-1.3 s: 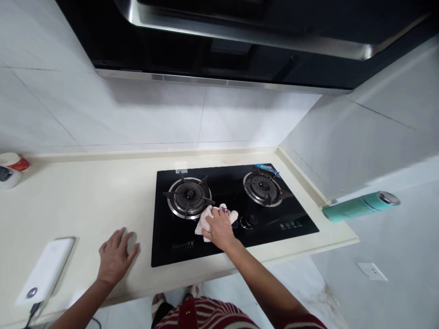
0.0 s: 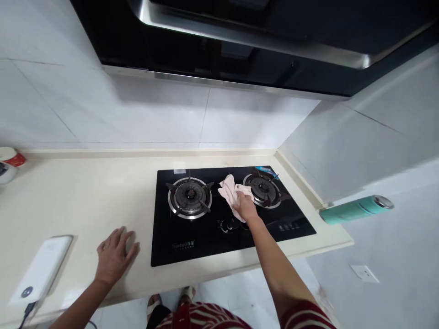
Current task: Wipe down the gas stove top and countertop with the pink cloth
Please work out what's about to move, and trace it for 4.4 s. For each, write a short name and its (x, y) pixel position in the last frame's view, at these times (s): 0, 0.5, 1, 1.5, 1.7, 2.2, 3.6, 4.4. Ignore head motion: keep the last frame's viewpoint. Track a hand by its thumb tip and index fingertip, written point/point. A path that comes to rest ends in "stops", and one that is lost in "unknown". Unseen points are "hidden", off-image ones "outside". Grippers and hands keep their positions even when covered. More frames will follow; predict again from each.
pink cloth: (233, 195) (233, 209) (241, 225) (292, 290) (314, 260) (271, 216) (230, 188) (212, 229)
right hand: (234, 205)/(236, 192) (242, 228)/(236, 216) (240, 241)/(239, 232) (304, 286)/(299, 279) (318, 251)/(310, 241) (259, 218)/(257, 209) (222, 191)/(226, 183) (206, 233)/(208, 228)

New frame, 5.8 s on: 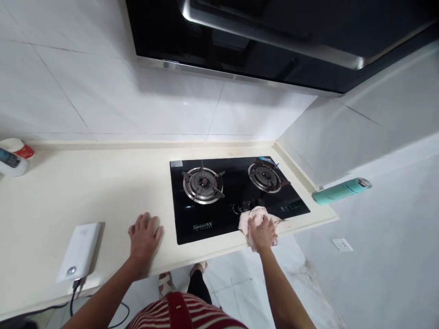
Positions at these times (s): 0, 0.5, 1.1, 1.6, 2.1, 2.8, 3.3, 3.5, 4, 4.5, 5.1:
pink cloth: (257, 227) (186, 250) (258, 235) (168, 265) (212, 224) (202, 256) (197, 252) (157, 259) (136, 249) (126, 268) (117, 248)
left hand: (158, 228)/(155, 219) (158, 228)/(156, 220) (156, 230)/(156, 222) (157, 230)/(156, 224) (158, 230)/(157, 226) (137, 248)/(139, 242) (143, 276)/(147, 269) (135, 281)/(133, 266) (149, 257)/(135, 240) (132, 271)/(126, 253) (123, 247)/(115, 231)
right hand: (251, 219)/(264, 216) (171, 260)/(178, 235) (255, 228)/(264, 224) (167, 261)/(169, 243) (203, 218)/(212, 207) (200, 272)/(196, 254) (186, 261)/(193, 244) (148, 268)/(149, 248) (177, 225)/(177, 218) (184, 227)/(185, 217) (183, 227)/(185, 218)

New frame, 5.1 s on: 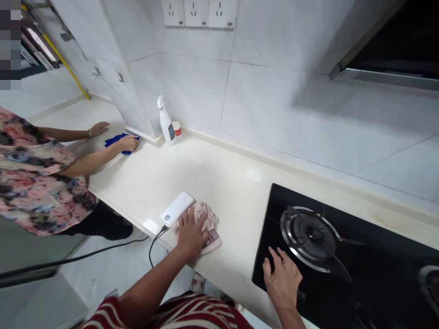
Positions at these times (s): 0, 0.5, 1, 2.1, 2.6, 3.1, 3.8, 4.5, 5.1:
pink cloth: (202, 228) (215, 183) (221, 259) (243, 165) (259, 189) (231, 257) (278, 185) (261, 242) (254, 261)
left hand: (206, 231)/(206, 214) (230, 184)/(219, 173) (224, 280)/(229, 260) (256, 162)/(250, 155) (271, 196)/(269, 189) (235, 274)/(242, 265) (286, 191)/(288, 185) (263, 256)/(270, 249) (206, 228)/(207, 219)

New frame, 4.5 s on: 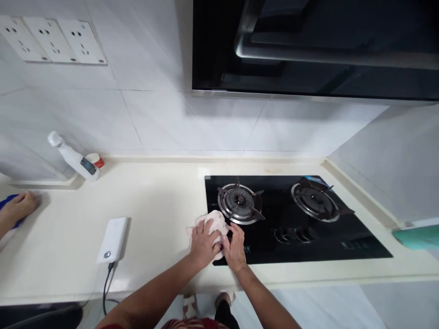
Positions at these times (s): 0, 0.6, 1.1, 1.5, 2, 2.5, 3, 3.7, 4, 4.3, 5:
pink cloth: (211, 232) (210, 252) (282, 261) (225, 258) (194, 277) outside (292, 270) (177, 283) (225, 282) (215, 283) (175, 281)
left hand: (217, 243)/(219, 233) (161, 251)/(161, 241) (163, 253)/(162, 243) (165, 253)/(163, 244) (158, 251)/(161, 248) (163, 251)/(163, 247) (166, 253)/(163, 247) (153, 260)/(155, 250) (150, 263)/(153, 253) (143, 263)/(147, 253) (137, 270)/(144, 263)
right hand: (224, 236)/(227, 227) (186, 271)/(187, 249) (269, 252)/(272, 245) (206, 260)/(208, 250) (185, 308)/(174, 291) (332, 322)/(334, 315) (276, 257)/(284, 253) (164, 322)/(157, 296) (228, 306)/(218, 289) (208, 304)/(203, 284) (160, 312)/(149, 291)

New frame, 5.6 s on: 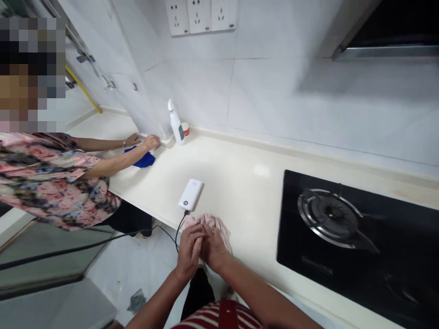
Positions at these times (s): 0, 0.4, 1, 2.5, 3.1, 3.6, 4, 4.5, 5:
pink cloth: (209, 234) (290, 279) outside (242, 230) (256, 190) (215, 205) (227, 236) (297, 280) (367, 298)
left hand: (198, 240)/(203, 236) (219, 223)/(219, 221) (219, 221)/(218, 218) (218, 225)/(217, 216) (218, 227)/(218, 219) (219, 229)/(215, 217) (218, 229)/(219, 219) (228, 221)/(226, 216) (226, 218)/(225, 214)
right hand: (196, 243)/(191, 229) (282, 297)/(275, 280) outside (232, 232)/(229, 219) (248, 183)/(251, 177) (208, 209)/(204, 200) (213, 244)/(211, 225) (295, 296)/(294, 277) (358, 285)/(364, 280)

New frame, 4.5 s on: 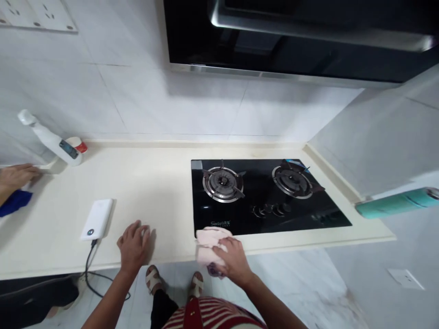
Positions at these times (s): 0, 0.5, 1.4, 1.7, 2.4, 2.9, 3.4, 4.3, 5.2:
pink cloth: (214, 249) (249, 233) (208, 234) (243, 232) (266, 237) (213, 241) (226, 226) (223, 235) (207, 234)
right hand: (215, 262)/(212, 248) (243, 228)/(247, 222) (196, 229)/(201, 220) (240, 228)/(240, 220) (262, 231)/(271, 228) (225, 223)/(214, 220) (234, 226)/(239, 214) (228, 245)/(226, 236) (200, 248)/(200, 238)

